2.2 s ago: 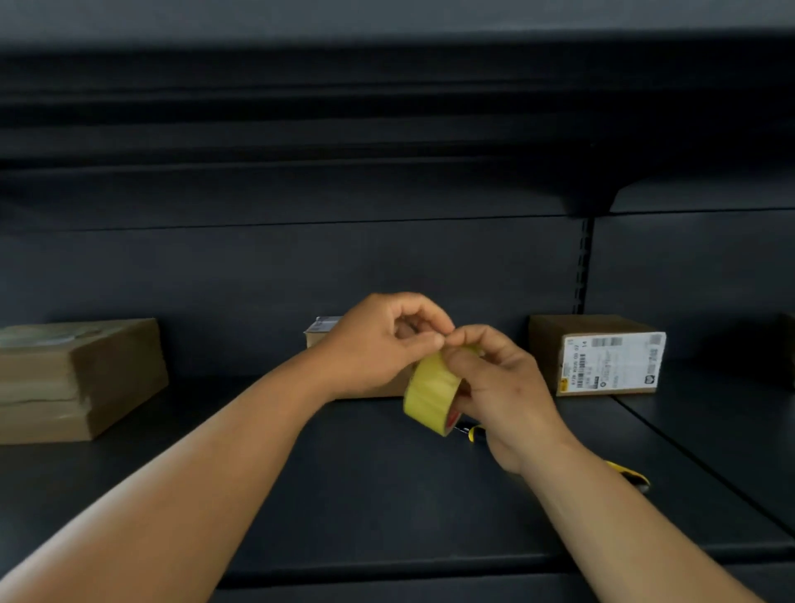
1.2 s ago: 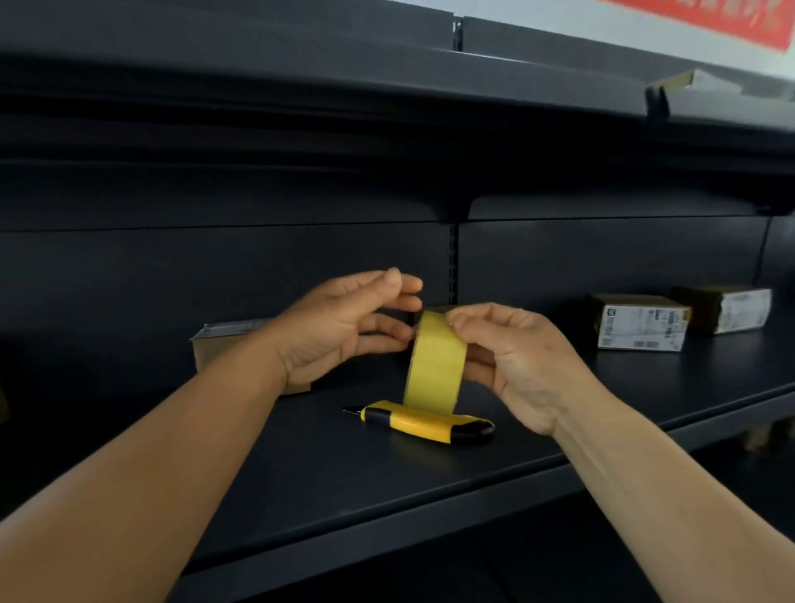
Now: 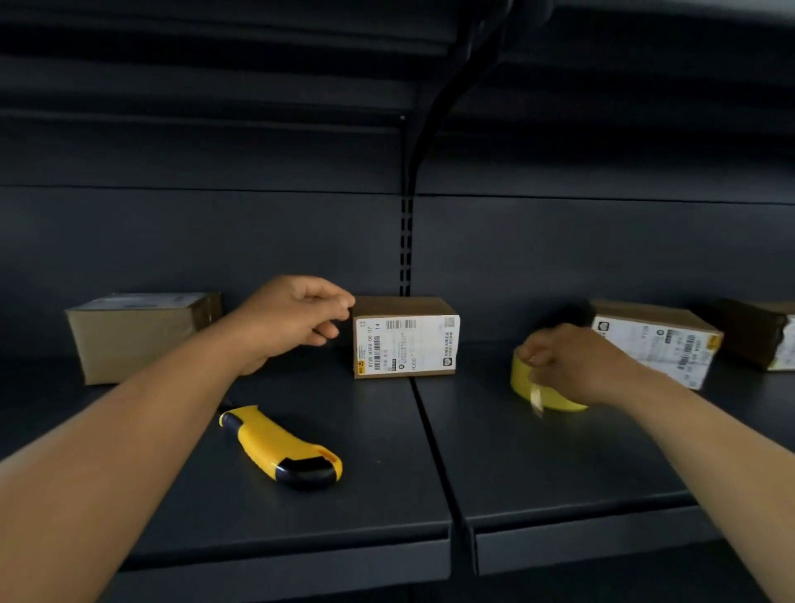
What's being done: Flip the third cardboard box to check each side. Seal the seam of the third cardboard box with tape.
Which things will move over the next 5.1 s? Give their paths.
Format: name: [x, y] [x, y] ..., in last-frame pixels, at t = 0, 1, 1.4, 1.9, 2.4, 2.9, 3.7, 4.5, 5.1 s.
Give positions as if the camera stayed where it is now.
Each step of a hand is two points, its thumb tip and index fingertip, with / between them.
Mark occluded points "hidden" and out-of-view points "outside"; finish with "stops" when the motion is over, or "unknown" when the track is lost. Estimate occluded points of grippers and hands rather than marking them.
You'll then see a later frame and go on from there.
yellow tape roll: [544, 385] [543, 352] [543, 352] [543, 352] [543, 352] [543, 352] [539, 373] [445, 226] [433, 218]
small cardboard box with a puncture hole: [405, 337] [402, 336] [405, 311] [399, 304] [411, 315] [389, 317] [403, 379] stops
left hand: [346, 299]/[357, 302] [362, 293]/[359, 320] [372, 324]/[341, 277] [354, 351]/[341, 248] [359, 377]/[349, 250] [358, 365]/[335, 265] [367, 384]/[358, 304] [426, 288]/[433, 266] [404, 283]/[398, 245]
right hand: [533, 368]/[518, 360] [432, 291]/[436, 314] [463, 265]/[452, 281] [453, 270]/[435, 279] [456, 277]/[449, 279] [429, 280]/[433, 272] [569, 375]/[533, 366] [443, 262]/[448, 248] [408, 278]/[423, 267]

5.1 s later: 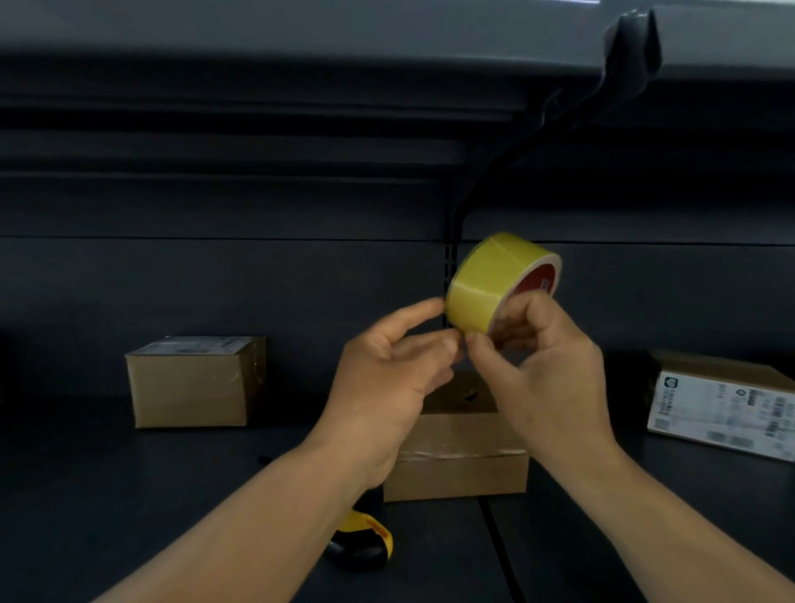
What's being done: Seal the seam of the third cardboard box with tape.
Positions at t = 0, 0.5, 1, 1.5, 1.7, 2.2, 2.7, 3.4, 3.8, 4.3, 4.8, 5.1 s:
yellow tape roll: [503, 283] [501, 306] [486, 308] [514, 304] [531, 307] [575, 345] [561, 359] [552, 362] stops
left hand: [463, 342]/[455, 302] [449, 348]/[450, 320] [426, 314]/[431, 322] [458, 305]/[468, 314] [451, 317]/[458, 334] [438, 346]/[426, 367] [438, 357]/[421, 384] [445, 372]/[415, 382] [525, 458]/[518, 378] [512, 499]/[501, 373] [513, 466]/[495, 379] [513, 451]/[494, 369]
right hand: [465, 335]/[482, 326] [453, 363]/[478, 357] [461, 356]/[473, 347] [498, 323]/[490, 298] [523, 311]/[520, 302] [568, 303]/[568, 285] [544, 324]/[539, 304] [530, 329]/[523, 313] [529, 331]/[521, 315] [530, 328]/[525, 314] [534, 334]/[529, 317] [530, 336]/[522, 305]

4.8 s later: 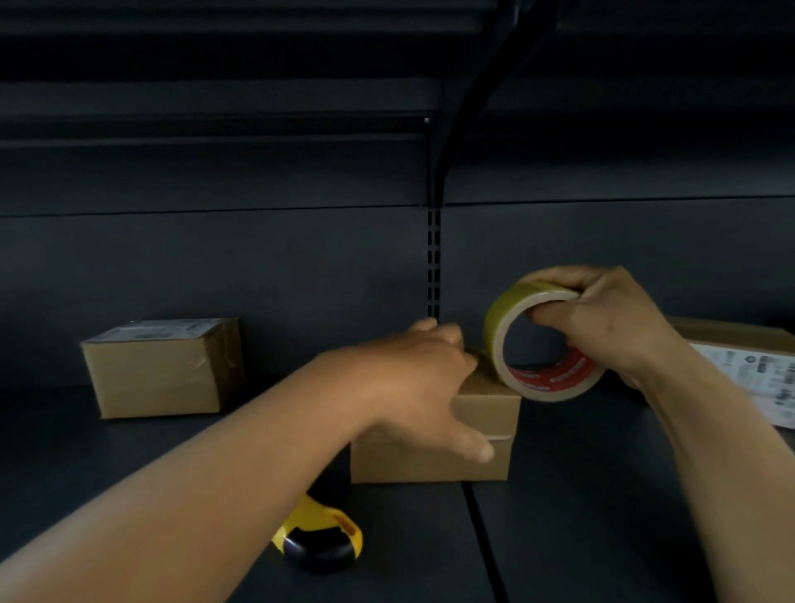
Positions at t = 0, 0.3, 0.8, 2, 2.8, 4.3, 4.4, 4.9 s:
yellow tape roll: [544, 341] [537, 341] [399, 257] [495, 289] [476, 288] [513, 362] [512, 363] [508, 374]
small cardboard box with a puncture hole: [435, 423] [429, 422] [435, 373] [383, 376] [386, 392] [369, 403] [371, 402] [379, 404]
left hand: [497, 451]/[481, 356] [499, 434]/[481, 344] [487, 367]/[486, 307] [393, 405]/[381, 306] [438, 376]/[443, 285] [329, 435]/[330, 343] [333, 436]/[331, 345] [388, 454]/[375, 334]
right hand: [523, 304]/[516, 285] [518, 307]/[508, 273] [448, 280]/[450, 232] [499, 259]/[484, 266] [444, 303]/[450, 292] [489, 332]/[456, 311] [489, 338]/[455, 317] [477, 351]/[447, 329]

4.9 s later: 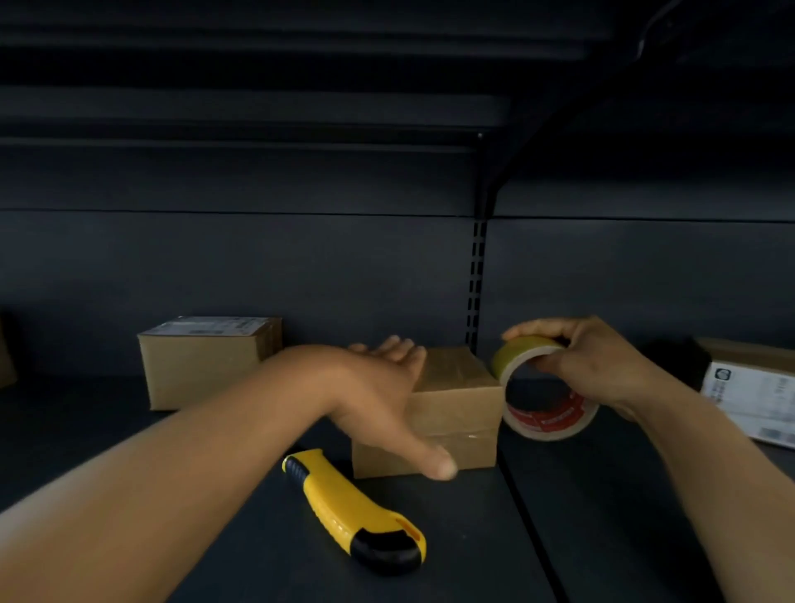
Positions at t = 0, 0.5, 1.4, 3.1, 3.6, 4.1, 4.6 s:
yellow tape roll: [545, 388] [556, 388] [562, 414] [572, 402] stops
yellow and black utility knife: [352, 511] [352, 511] [352, 511] hidden hidden hidden [603, 454]
small cardboard box with a puncture hole: [432, 412] [438, 404] [437, 419] [455, 430] stops
left hand: [447, 462]/[424, 342] [497, 448]/[484, 329] [517, 431]/[504, 353] unknown
right hand: [526, 364]/[499, 340] [547, 366]/[513, 344] [542, 410]/[518, 372] unknown

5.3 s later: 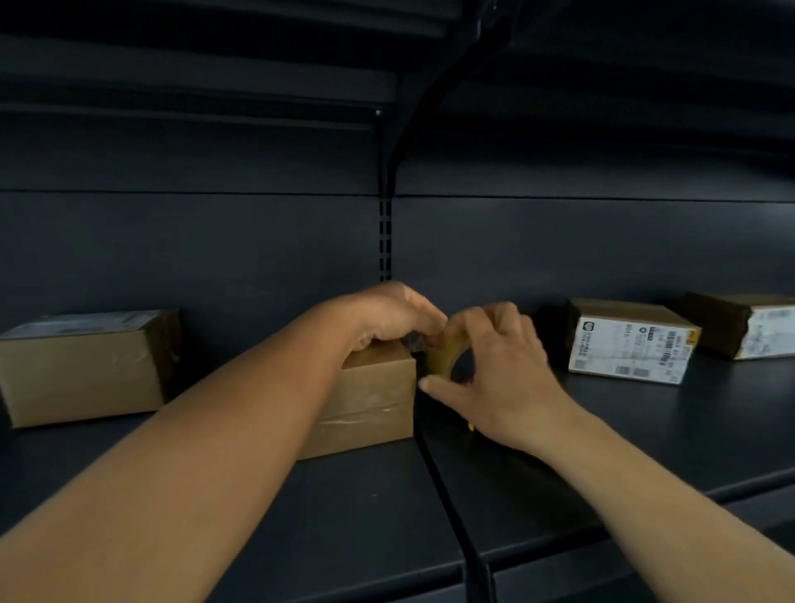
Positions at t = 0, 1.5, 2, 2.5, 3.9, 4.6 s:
yellow tape roll: [450, 352] [474, 363] [464, 366] [464, 365] [474, 365] [509, 364]
small cardboard box with a puncture hole: [365, 400] [365, 400] [365, 400] [365, 400] [328, 336] [337, 345]
left hand: [451, 326]/[450, 325] [407, 372]/[426, 328] [392, 367]/[391, 369] [386, 380]/[362, 318] [425, 335]/[432, 289] [512, 376]/[500, 351]
right hand: [417, 376]/[439, 325] [478, 325]/[486, 335] [468, 331]/[475, 341] [466, 330]/[475, 339] [480, 323]/[470, 325] [504, 348]/[501, 331]

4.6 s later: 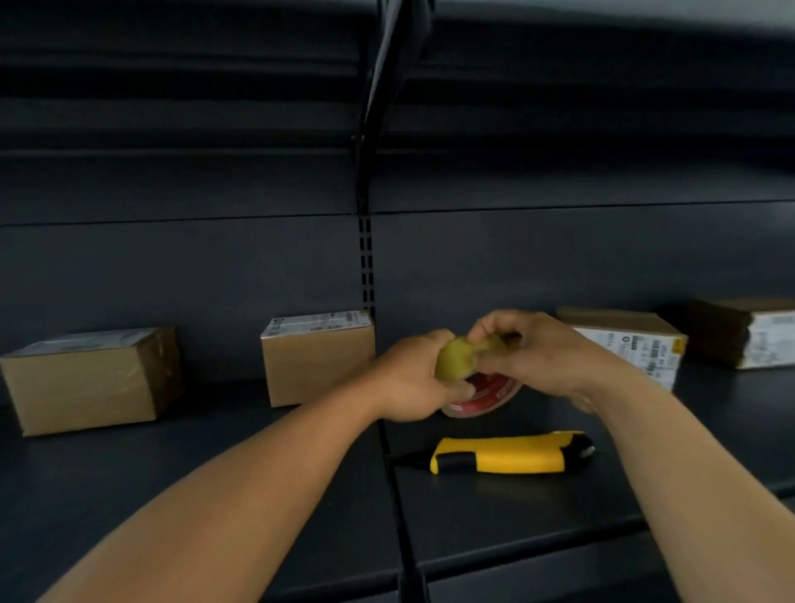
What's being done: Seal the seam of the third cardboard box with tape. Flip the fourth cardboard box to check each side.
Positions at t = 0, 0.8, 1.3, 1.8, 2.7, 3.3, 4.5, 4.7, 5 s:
yellow tape roll: [477, 375] [605, 356] outside outside outside stops
small cardboard box with a slit: [631, 346] [631, 346] [631, 346] [633, 350] [620, 351] [591, 303] [615, 322] [614, 324] [630, 354]
left hand: [478, 387]/[468, 362] [581, 350]/[551, 265] [625, 322]/[587, 273] [623, 331]/[578, 295] [584, 321]/[568, 340] [591, 335]/[513, 280] [604, 382]/[575, 265] [610, 384]/[592, 273] [650, 384]/[585, 297]
right hand: [464, 359]/[463, 342] [596, 341]/[594, 295] [783, 305]/[790, 265] [783, 380]/[768, 349] [699, 328]/[696, 308] [646, 292]/[641, 281] [657, 298]/[642, 284] [650, 307]/[644, 286] [664, 283]/[640, 299]

